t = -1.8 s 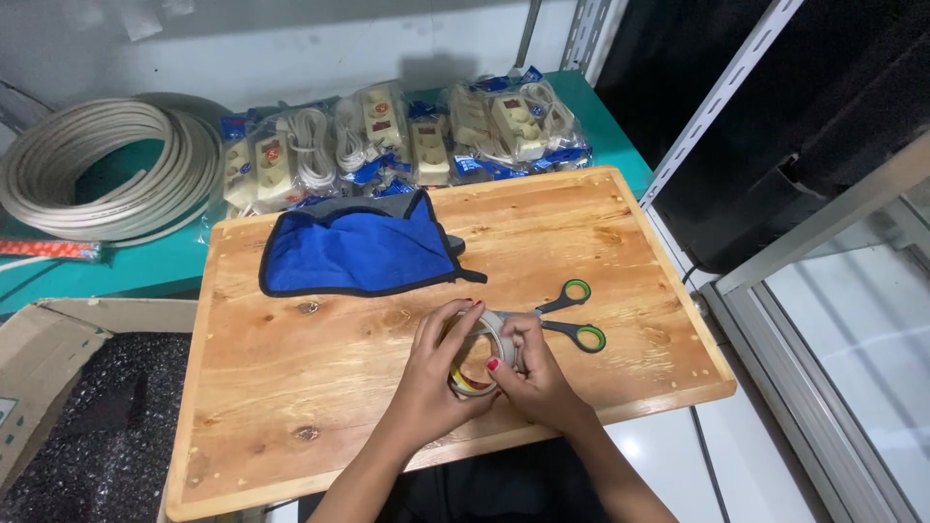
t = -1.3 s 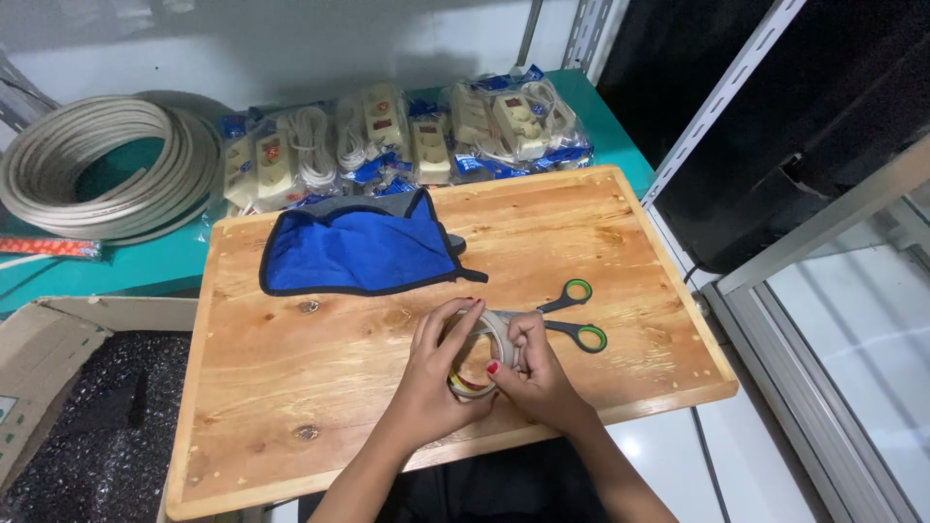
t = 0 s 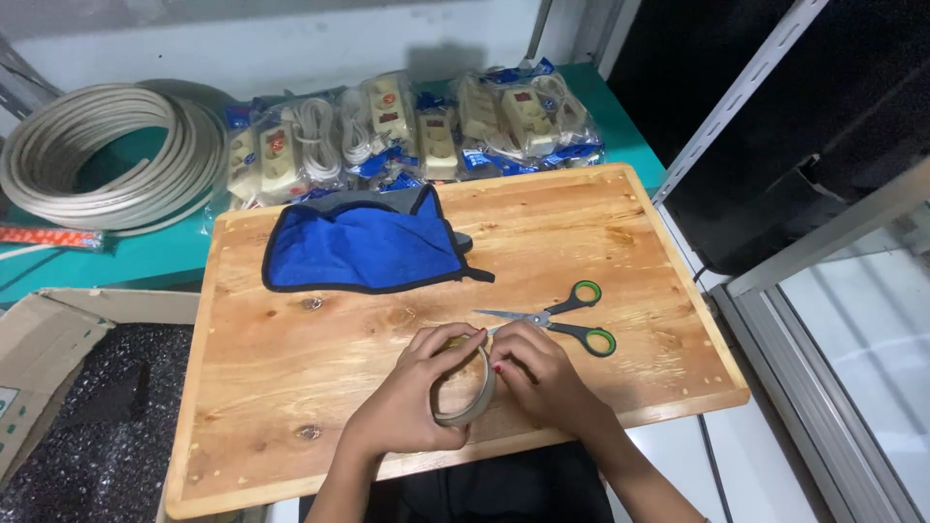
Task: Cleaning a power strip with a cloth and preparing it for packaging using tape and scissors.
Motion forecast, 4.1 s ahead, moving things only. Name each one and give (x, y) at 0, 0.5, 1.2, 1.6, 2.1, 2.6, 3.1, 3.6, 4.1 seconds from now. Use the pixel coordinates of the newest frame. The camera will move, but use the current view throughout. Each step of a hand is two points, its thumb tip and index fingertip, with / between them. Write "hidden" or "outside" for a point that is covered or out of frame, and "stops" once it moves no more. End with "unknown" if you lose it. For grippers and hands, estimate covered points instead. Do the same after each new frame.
roll of clear tape: (464, 382) (466, 381) (452, 357) (436, 347) (430, 347) (454, 365) (443, 383) (415, 372) (419, 371)
left hand: (462, 430)/(491, 337) (469, 424)/(492, 328) (477, 366)/(483, 318) (471, 366)/(482, 324) (462, 358)/(483, 301) (480, 384)/(508, 317) (461, 398)/(471, 320) (420, 383)/(397, 309) (433, 388)/(416, 319)
right hand: (499, 355)/(494, 365) (505, 358)/(507, 368) (517, 357)/(520, 352) (512, 356)/(512, 344) (522, 367)/(526, 363) (513, 323)/(504, 307) (470, 317)/(460, 307) (555, 323)/(551, 314) (594, 344)/(559, 307)

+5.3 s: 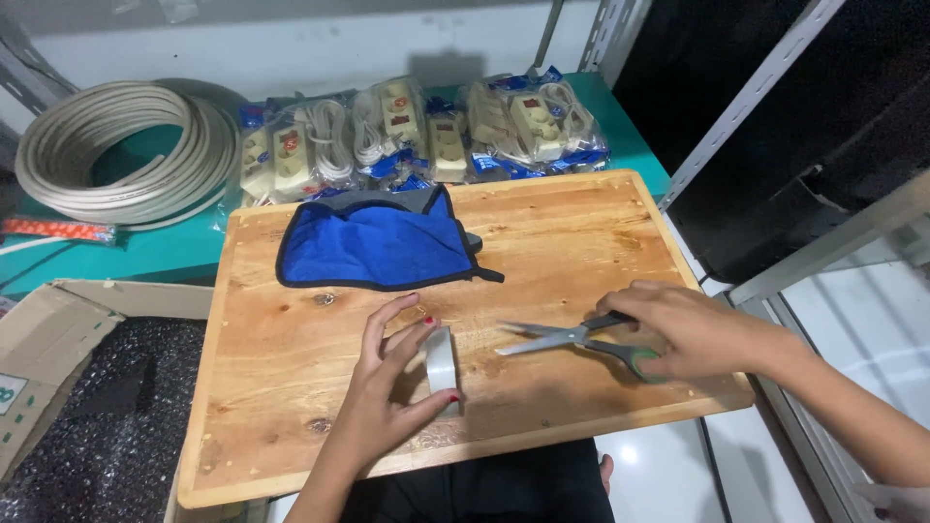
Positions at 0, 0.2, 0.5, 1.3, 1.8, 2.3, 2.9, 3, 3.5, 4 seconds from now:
roll of clear tape: (440, 370) (446, 367) (453, 373) (458, 371) (471, 373) (496, 362) (518, 376) (520, 378) (530, 369) (530, 369)
black and green scissors: (575, 336) (552, 354) (517, 360) (518, 365) (526, 344) (556, 319) (562, 330) stops
cut strip of clear tape: hidden hidden hidden hidden hidden (499, 308) (549, 311) (553, 325) (560, 315) (554, 325)
left hand: (458, 393)/(440, 321) (461, 398)/(451, 329) (465, 402)/(457, 333) (467, 401)/(465, 335) (481, 410)/(472, 335) (502, 393)/(503, 300) (509, 365)/(548, 298) (513, 366)/(549, 299) (531, 353)/(560, 304) (540, 369)/(563, 310)
right hand: (642, 362)/(598, 324) (615, 385)/(575, 346) (578, 384)/(538, 355) (568, 362)/(545, 354) (579, 377)/(551, 333) (602, 348)/(570, 302) (549, 323)/(536, 299) (545, 316)/(541, 298) (570, 301)/(546, 275) (551, 321)/(555, 297)

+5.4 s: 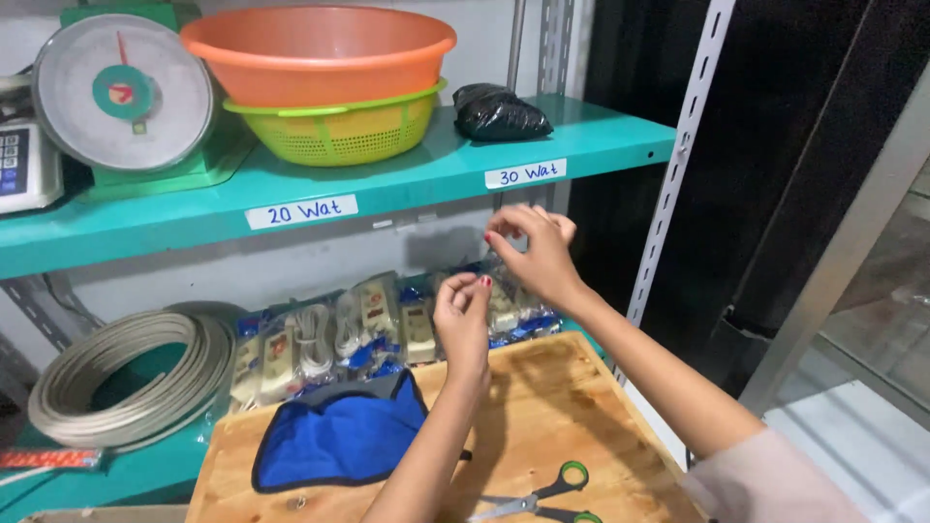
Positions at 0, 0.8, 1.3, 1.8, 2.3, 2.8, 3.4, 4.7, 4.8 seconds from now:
cut strip of clear tape: (487, 259) (454, 204) (451, 202) (451, 201) (451, 201) (448, 201) (455, 211) stops
left hand: (486, 281)/(476, 280) (454, 225)/(441, 253) (451, 223)/(438, 253) (451, 222)/(437, 252) (452, 223)/(440, 251) (453, 222)/(438, 255) (471, 515)/(462, 428) outside/(407, 466) outside/(406, 463)
right hand: (485, 236)/(487, 234) (453, 184)/(455, 183) (452, 181)/(455, 181) (451, 179)/(457, 180) (449, 177)/(456, 177) (446, 172)/(458, 167) (511, 384)/(479, 318) (434, 521)/(424, 493) (434, 519)/(424, 493)

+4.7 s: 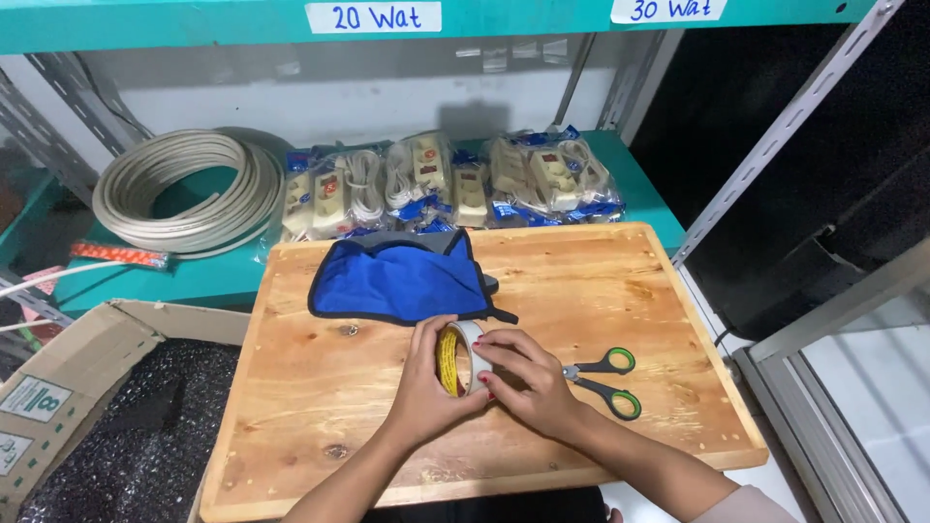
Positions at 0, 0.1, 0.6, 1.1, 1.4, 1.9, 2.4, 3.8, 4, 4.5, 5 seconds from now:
roll of clear tape: (462, 359) (463, 358) (475, 367) (476, 372) (476, 372) (466, 360) (465, 375) (436, 370) (438, 381) (424, 389) (420, 392)
left hand: (485, 387)/(457, 320) (486, 384)/(456, 318) (493, 395)/(472, 325) (500, 401)/(470, 335) (501, 397)/(469, 333) (489, 387)/(463, 318) (484, 410)/(478, 334) (467, 379)/(489, 341) (484, 393)/(488, 343) (468, 404)/(498, 350) (466, 407)/(501, 356)
right hand: (481, 372)/(475, 347) (481, 370)/(475, 347) (480, 376)/(485, 366) (484, 384)/(491, 373) (483, 388)/(493, 361) (495, 355)/(488, 335) (489, 368)/(488, 363) (516, 350)/(516, 356) (511, 351)/(515, 359) (497, 362)/(496, 336) (494, 359)/(511, 345)

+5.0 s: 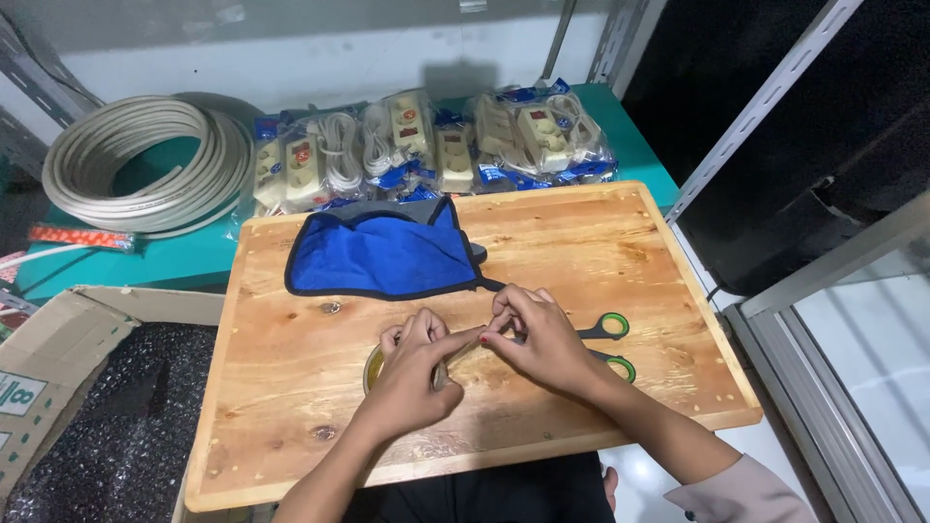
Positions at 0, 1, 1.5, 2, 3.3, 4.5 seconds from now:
roll of clear tape: (405, 373) (406, 374) (405, 374) (424, 376) (449, 393) (442, 404)
black and green scissors: (583, 341) (583, 341) (583, 341) (583, 341) (560, 343) (489, 363)
left hand: (454, 386)/(489, 332) (383, 319)/(400, 306) (363, 319)/(375, 304) (394, 331)/(397, 302) (378, 384)/(445, 333) (357, 374)/(458, 339)
right hand: (482, 336)/(500, 320) (407, 418)/(429, 424) (426, 413)/(423, 414) (437, 404)/(449, 428) (614, 352)/(588, 332) (559, 381)/(516, 343)

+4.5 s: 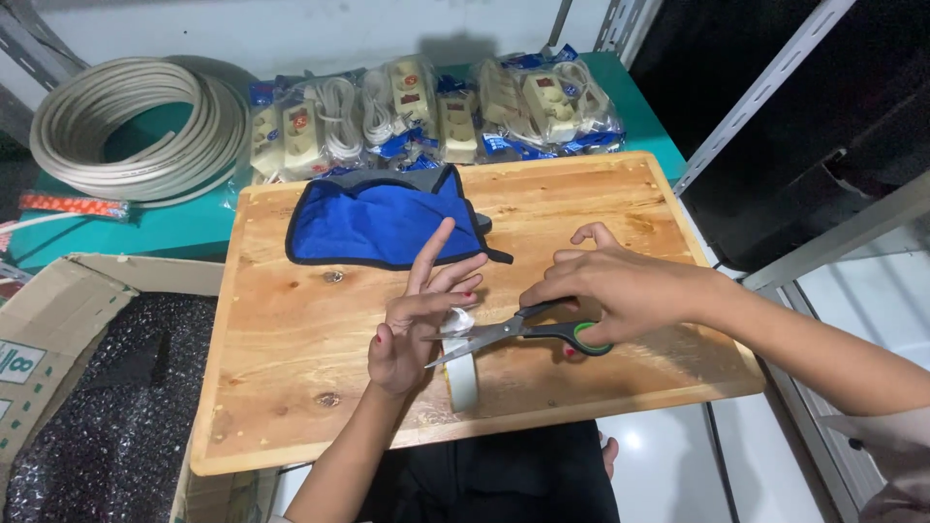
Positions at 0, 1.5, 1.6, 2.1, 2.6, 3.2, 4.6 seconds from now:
roll of clear tape: (459, 370) (487, 341) (485, 341) (493, 345) (494, 348) (669, 167) (660, 200)
black and green scissors: (513, 327) (554, 300) (570, 276) (644, 196) (672, 197) stops
cut strip of clear tape: hidden (466, 281) (461, 286) (484, 294) (489, 303) (496, 315) (519, 299)
left hand: (373, 340)/(475, 306) (518, 359)/(407, 258) (517, 361)/(397, 263) (528, 363)/(432, 258) (516, 358)/(458, 292) (464, 370)/(487, 318) (510, 299)/(504, 251)
right hand: (572, 351)/(529, 312) (581, 326)/(565, 307) (597, 308)/(584, 282) (666, 218)/(670, 229) (507, 367)/(503, 322) (621, 193)/(628, 179) (510, 273)/(508, 254)

